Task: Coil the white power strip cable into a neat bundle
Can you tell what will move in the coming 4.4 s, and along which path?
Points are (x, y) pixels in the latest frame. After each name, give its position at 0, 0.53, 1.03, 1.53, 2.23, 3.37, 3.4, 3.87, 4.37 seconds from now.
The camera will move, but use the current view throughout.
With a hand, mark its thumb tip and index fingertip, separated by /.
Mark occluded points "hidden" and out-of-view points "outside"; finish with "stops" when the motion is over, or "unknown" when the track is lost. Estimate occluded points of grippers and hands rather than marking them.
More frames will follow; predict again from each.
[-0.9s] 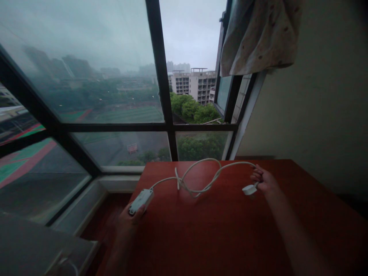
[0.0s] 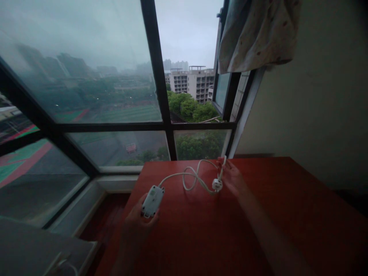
white power strip with cable: (184, 185) (183, 188) (183, 187) (192, 189) (196, 192) (189, 197) (189, 197) (191, 196) (185, 189)
left hand: (156, 209)/(150, 195) (154, 210)/(146, 197) (139, 193)/(153, 180) (182, 184)/(175, 176) (171, 182)/(179, 183) (154, 182)/(145, 183) (156, 183)/(146, 182) (150, 185)/(142, 183) (146, 185)/(135, 180)
right hand: (223, 166)/(224, 160) (206, 176)/(204, 168) (199, 192)/(198, 188) (201, 198)/(196, 199) (215, 188)/(213, 190) (240, 185)/(233, 182) (238, 186)/(231, 181) (221, 191)/(214, 191) (226, 181)/(222, 182)

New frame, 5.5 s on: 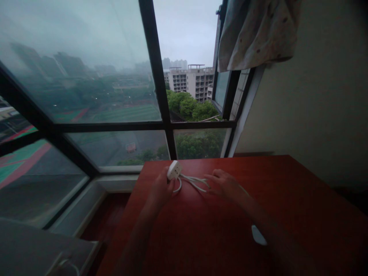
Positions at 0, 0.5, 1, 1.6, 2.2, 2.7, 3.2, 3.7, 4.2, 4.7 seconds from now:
white power strip with cable: (185, 179) (181, 182) (185, 182) (192, 184) (189, 187) (184, 190) (179, 193) (180, 192) (183, 194) (184, 192)
left hand: (174, 179)/(173, 169) (164, 192)/(163, 191) (190, 192)/(192, 186) (173, 186)/(177, 185) (189, 193)/(189, 189) (179, 191)/(180, 193) (159, 202)/(161, 205) (159, 204)/(161, 199) (163, 202)/(166, 198) (166, 201)/(170, 195)
right hand: (210, 189)/(205, 179) (211, 175)/(214, 181) (201, 176)/(202, 185) (197, 195)/(199, 198) (186, 220)/(186, 217) (199, 210)/(197, 211) (211, 198)/(210, 199) (209, 181)/(213, 170) (205, 190)/(203, 184) (199, 180)/(195, 175)

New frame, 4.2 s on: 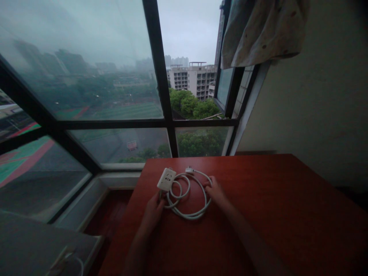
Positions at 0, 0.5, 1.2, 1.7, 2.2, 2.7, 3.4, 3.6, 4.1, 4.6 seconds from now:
white power strip with cable: (184, 192) (185, 190) (187, 192) (187, 194) (185, 195) (187, 191) (189, 191) (193, 190) (194, 197) (195, 197)
left hand: (165, 199)/(168, 195) (167, 198)/(171, 192) (179, 197)/(182, 194) (175, 201)/(179, 198) (190, 187)/(191, 190) (195, 186)/(195, 185) (168, 173)/(170, 166) (180, 178)/(184, 170) (177, 208)/(184, 201) (177, 207)/(182, 199)
right hand: (206, 187)/(204, 182) (201, 177)/(196, 173) (195, 179)/(190, 176) (196, 180)/(197, 176) (191, 183)/(188, 178) (196, 184)/(189, 179) (203, 184)/(200, 182) (214, 179)/(214, 175) (217, 181)/(218, 176) (222, 186)/(217, 179)

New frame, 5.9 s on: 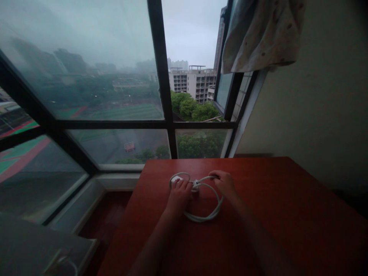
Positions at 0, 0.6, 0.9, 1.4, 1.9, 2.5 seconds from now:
white power strip with cable: (195, 195) (193, 195) (193, 196) (192, 195) (191, 196) (179, 181)
left hand: (190, 190)/(194, 188) (186, 188)/(189, 185) (188, 188)/(191, 184) (185, 188)/(189, 182) (182, 194)/(187, 188) (178, 195)/(182, 183)
right hand: (215, 179)/(208, 177) (200, 178)/(194, 179) (200, 181)/(193, 176) (189, 192)/(186, 191) (206, 210)/(204, 214) (193, 177)/(193, 173)

